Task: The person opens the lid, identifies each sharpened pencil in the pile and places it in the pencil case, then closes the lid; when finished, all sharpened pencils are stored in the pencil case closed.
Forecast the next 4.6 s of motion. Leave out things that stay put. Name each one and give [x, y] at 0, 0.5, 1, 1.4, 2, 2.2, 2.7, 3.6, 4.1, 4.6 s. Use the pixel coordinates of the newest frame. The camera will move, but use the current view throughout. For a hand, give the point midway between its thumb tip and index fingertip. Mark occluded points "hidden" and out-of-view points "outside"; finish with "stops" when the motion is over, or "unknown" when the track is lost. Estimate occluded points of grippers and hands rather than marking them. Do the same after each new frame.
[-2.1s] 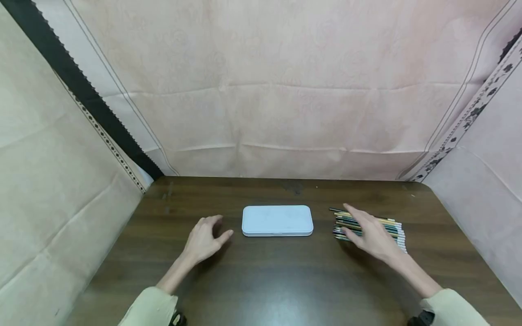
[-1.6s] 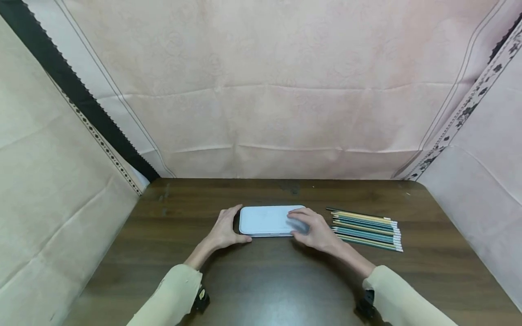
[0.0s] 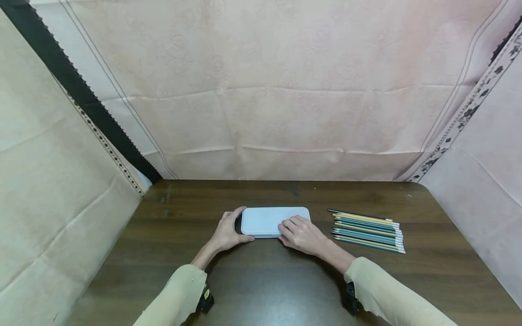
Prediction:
right hand: [277, 232] [281, 225] [299, 206] [303, 195] [303, 185] [304, 185] [306, 190] [370, 239] [391, 251] [390, 251]

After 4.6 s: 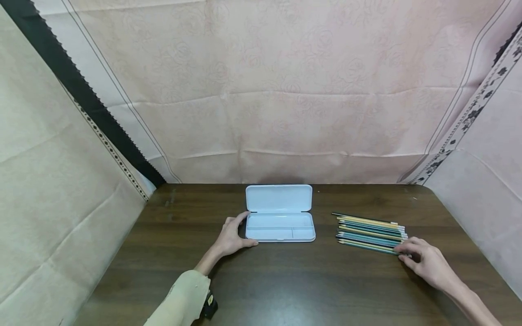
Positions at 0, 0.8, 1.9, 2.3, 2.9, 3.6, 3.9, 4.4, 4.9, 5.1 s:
teal pencil: [370, 249] [372, 250] [351, 235] [336, 230] [316, 226] [299, 222] [292, 222] [285, 224] stops
right hand: [396, 255] [396, 256] [368, 241] [351, 234] [334, 229] [317, 225] [310, 224] [303, 223] [296, 223] [296, 224]

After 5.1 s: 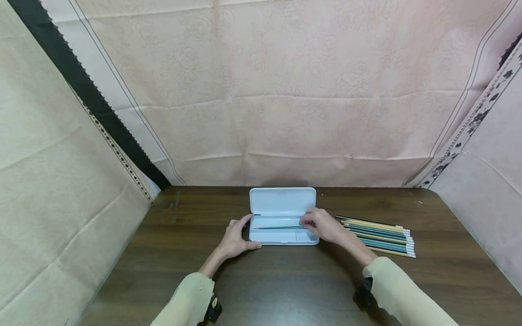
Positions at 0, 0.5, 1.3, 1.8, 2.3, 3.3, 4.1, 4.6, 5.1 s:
yellow pencil: [383, 252] [383, 252] [383, 252] [383, 252] [383, 252] [378, 251] [372, 247] [361, 241] [343, 234]
right hand: [300, 227] [315, 222] [377, 247] [390, 253] [394, 255] [394, 255] [387, 252] [375, 245] [355, 237]

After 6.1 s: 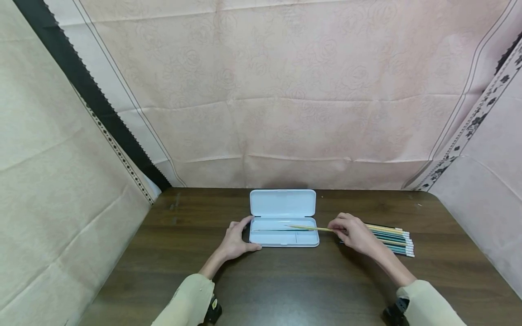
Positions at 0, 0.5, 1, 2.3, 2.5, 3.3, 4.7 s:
yellow pencil: [317, 228] [302, 227] [293, 228] [284, 229] stops
right hand: [330, 231] [316, 229] [307, 227] [304, 228] [321, 225] [382, 244] [397, 251]

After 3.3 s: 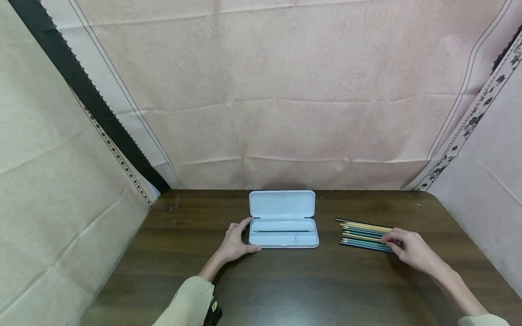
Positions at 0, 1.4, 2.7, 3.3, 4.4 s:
teal pencil: [369, 245] [369, 245] [372, 243] [358, 237] [321, 228]
right hand: [382, 244] [397, 251] [392, 249] [375, 242] [334, 232]

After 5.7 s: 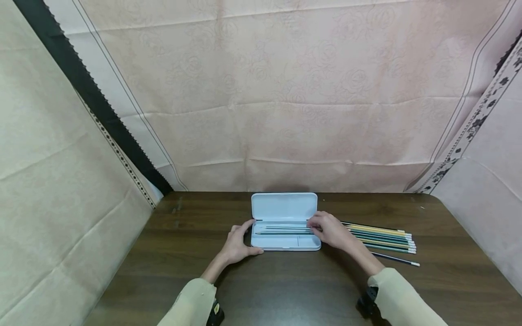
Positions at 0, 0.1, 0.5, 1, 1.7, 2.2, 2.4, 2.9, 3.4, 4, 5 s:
teal pencil: [381, 246] [381, 246] [381, 246] [381, 246] [381, 246] [381, 246] [381, 246] [381, 246] [381, 246] [377, 246] [368, 241]
right hand: [307, 230] [305, 230] [301, 231] [303, 230] [361, 238] [388, 248] [393, 250] [396, 251] [395, 251] [396, 252] [384, 246]

